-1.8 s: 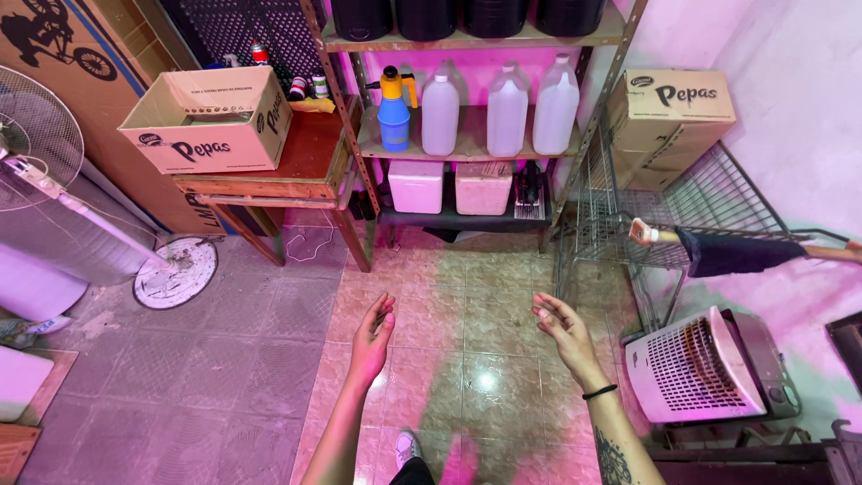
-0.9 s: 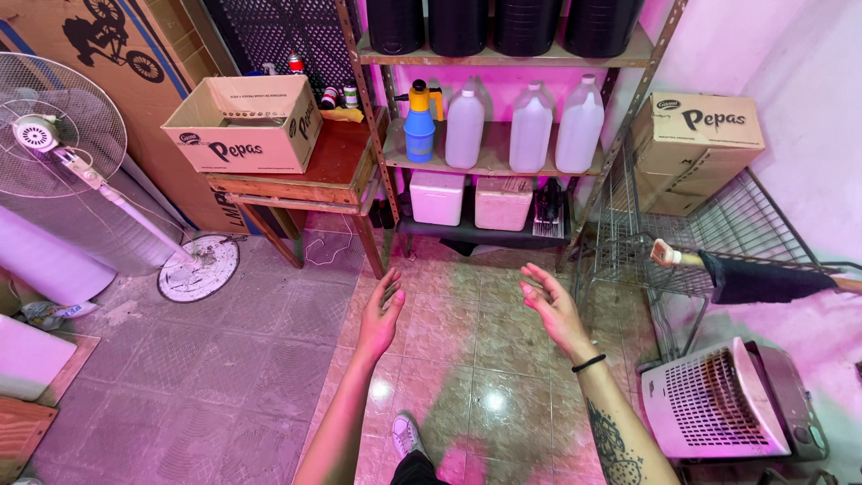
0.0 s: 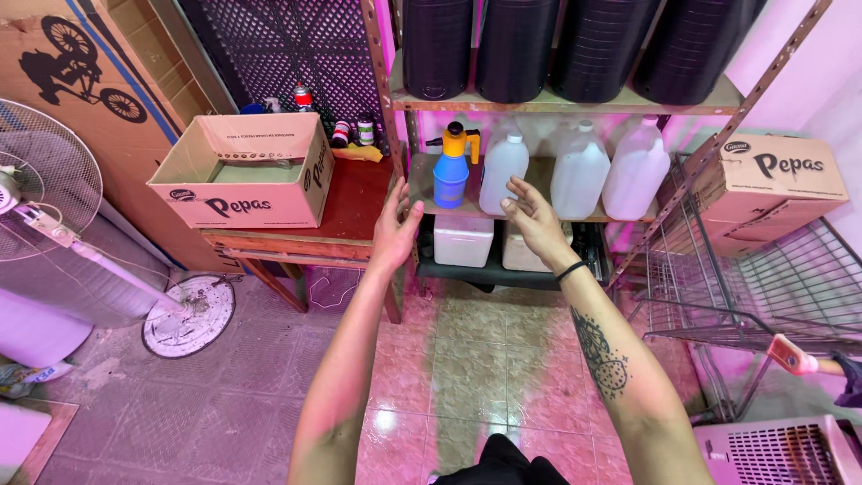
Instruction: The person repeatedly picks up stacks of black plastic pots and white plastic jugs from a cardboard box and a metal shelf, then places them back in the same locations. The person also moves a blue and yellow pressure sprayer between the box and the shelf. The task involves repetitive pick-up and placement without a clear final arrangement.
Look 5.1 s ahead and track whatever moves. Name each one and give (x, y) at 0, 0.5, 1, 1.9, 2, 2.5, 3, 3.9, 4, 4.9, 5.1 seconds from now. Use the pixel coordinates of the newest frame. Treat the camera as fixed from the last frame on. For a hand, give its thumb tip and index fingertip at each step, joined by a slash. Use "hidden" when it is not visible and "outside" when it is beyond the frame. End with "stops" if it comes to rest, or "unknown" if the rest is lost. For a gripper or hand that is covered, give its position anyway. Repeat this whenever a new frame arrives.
narrow dented black plastic pot stack: (436, 44) (436, 44) (437, 34) (393, 73) (372, 82) (278, 109) (216, 113) (222, 145) (220, 147) (225, 153) (225, 153)
left hand: (422, 204)/(402, 177) (422, 107)/(398, 88) (422, 53)/(396, 40) (377, 124)/(344, 87) (353, 137)/(320, 100) (267, 147)/(238, 123) (214, 148)/(188, 131) (209, 171)/(183, 142) (211, 175)/(178, 141) (189, 174)/(144, 148) (206, 187)/(161, 158)
right hand: (504, 202)/(513, 177) (459, 107)/(477, 79) (440, 59)/(473, 37) (409, 120)/(437, 81) (392, 136)/(418, 95) (302, 146)/(322, 113) (239, 146)/(254, 116) (234, 172)/(254, 154) (231, 174)/(254, 155) (246, 168)/(263, 134) (270, 174)/(288, 140)

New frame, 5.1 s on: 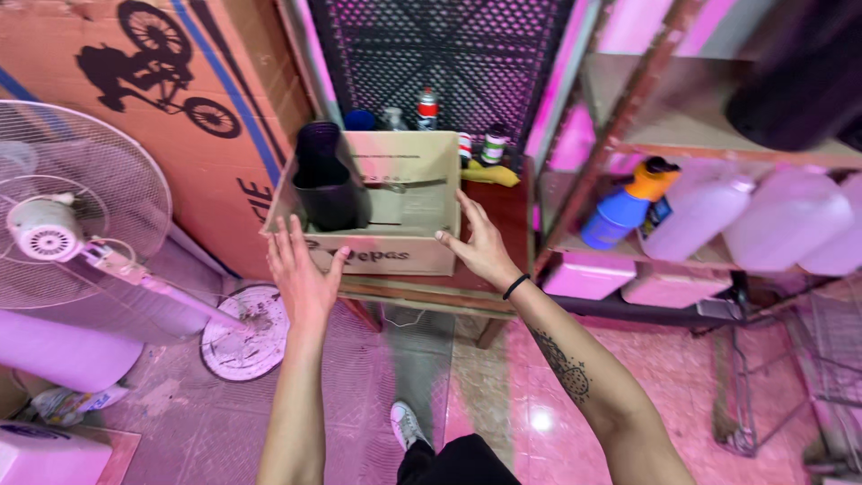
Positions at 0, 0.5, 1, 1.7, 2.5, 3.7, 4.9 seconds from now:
black ribbed plastic pot stack: (797, 84) (797, 84) (797, 84) (797, 84) (850, 54) (554, 191) (404, 167)
left hand: (347, 251)/(291, 216) (554, 336)/(513, 289) (765, 304)/(709, 240) (800, 114)/(756, 67) (841, 106)/(795, 47) (546, 266)/(502, 209) (399, 199)/(370, 157)
right hand: (438, 238)/(456, 188) (695, 325)/(712, 280) outside outside outside (597, 245)/(609, 202) (424, 162)/(439, 164)

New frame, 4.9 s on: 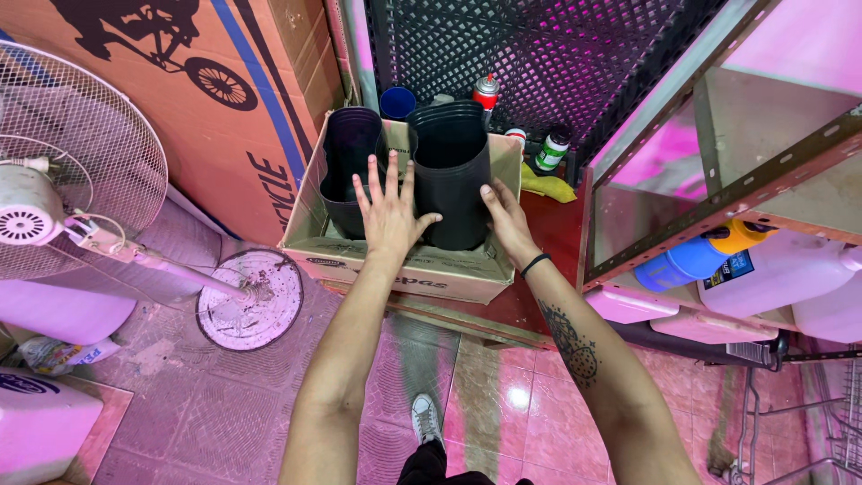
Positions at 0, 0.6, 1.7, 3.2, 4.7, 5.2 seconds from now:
black ribbed plastic pot stack: (450, 175) (456, 175) (463, 200) stops
left hand: (440, 217)/(412, 162) (456, 167)/(408, 132) (561, 377)/(526, 322) outside outside outside
right hand: (481, 183)/(493, 178) (480, 168)/(511, 151) (685, 373)/(717, 319) outside outside outside

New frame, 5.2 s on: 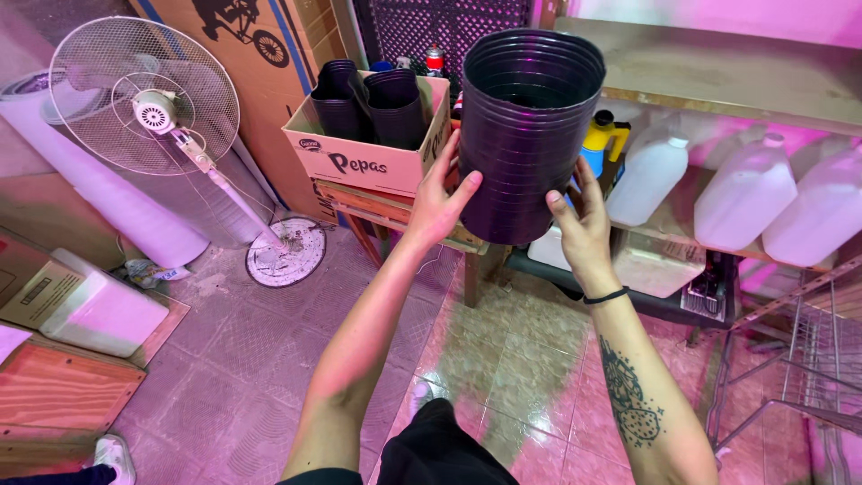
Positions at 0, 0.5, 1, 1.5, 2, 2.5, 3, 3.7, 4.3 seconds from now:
wide round black plastic pot stack: (525, 135) (371, 101) (319, 92) stops
left hand: (482, 175)/(461, 128) (341, 127)/(327, 100) (292, 106)/(285, 90) (297, 93)/(291, 83) (287, 99)/(279, 91) (332, 179)/(328, 157) (523, 253)/(526, 221) (811, 215)/(814, 174) outside
right hand: (549, 191)/(580, 154) (396, 132)/(423, 106) (336, 120)/(361, 103) (338, 112)/(368, 101) (343, 123)/(367, 107) (428, 181)/(442, 156) (685, 292)/(709, 264) outside outside

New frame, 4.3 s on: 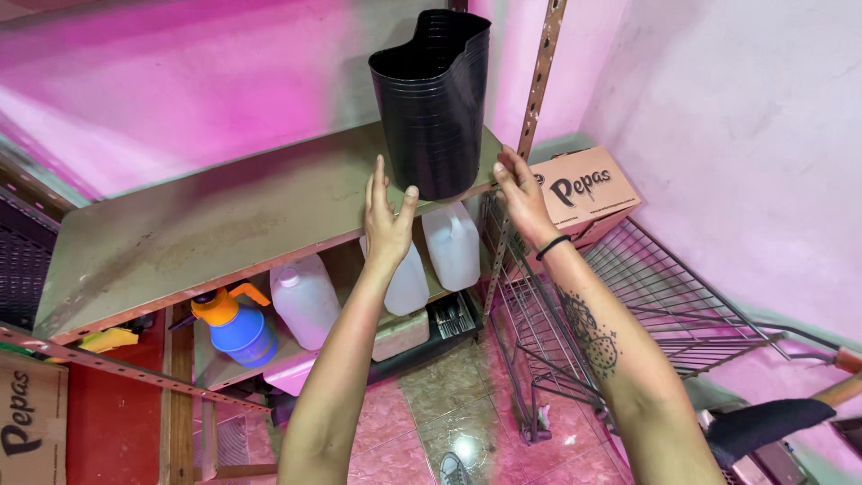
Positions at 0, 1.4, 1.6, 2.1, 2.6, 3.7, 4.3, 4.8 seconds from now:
black plastic pot stack with bent rim: (434, 108) (365, 323) (294, 399) outside outside outside outside outside
left hand: (413, 189)/(379, 157) (343, 441)/(275, 395) outside outside outside outside outside outside
right hand: (495, 164)/(503, 145) (430, 398)/(448, 317) (373, 471)/(385, 378) outside outside outside outside outside/(204, 480)

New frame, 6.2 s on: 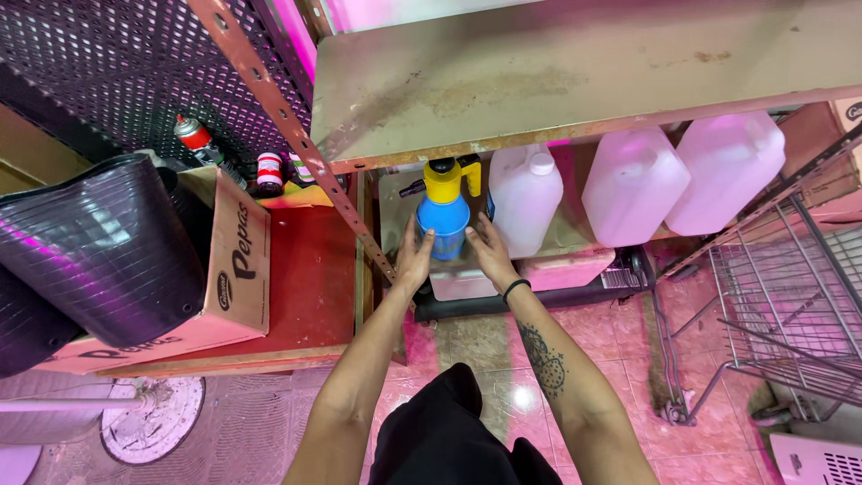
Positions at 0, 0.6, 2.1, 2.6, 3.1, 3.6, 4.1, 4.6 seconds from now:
blue and yellow pressure sprayer: (442, 212) (450, 220) (305, 332) (287, 246) (270, 191) (268, 186) (263, 194) (263, 194)
left hand: (430, 225)/(411, 213) (440, 239)/(425, 217) (304, 354)/(282, 333) (289, 271)/(274, 258) (270, 214)/(258, 206) (269, 211)/(256, 204) (290, 281)/(272, 262) (373, 420)/(368, 389)
right hand: (467, 226)/(480, 212) (461, 235)/(476, 214) (318, 352)/(337, 309) (302, 259)/(316, 232) (289, 210)/(302, 186) (285, 214)/(301, 183) (323, 289)/(324, 258) (475, 404)/(471, 371)

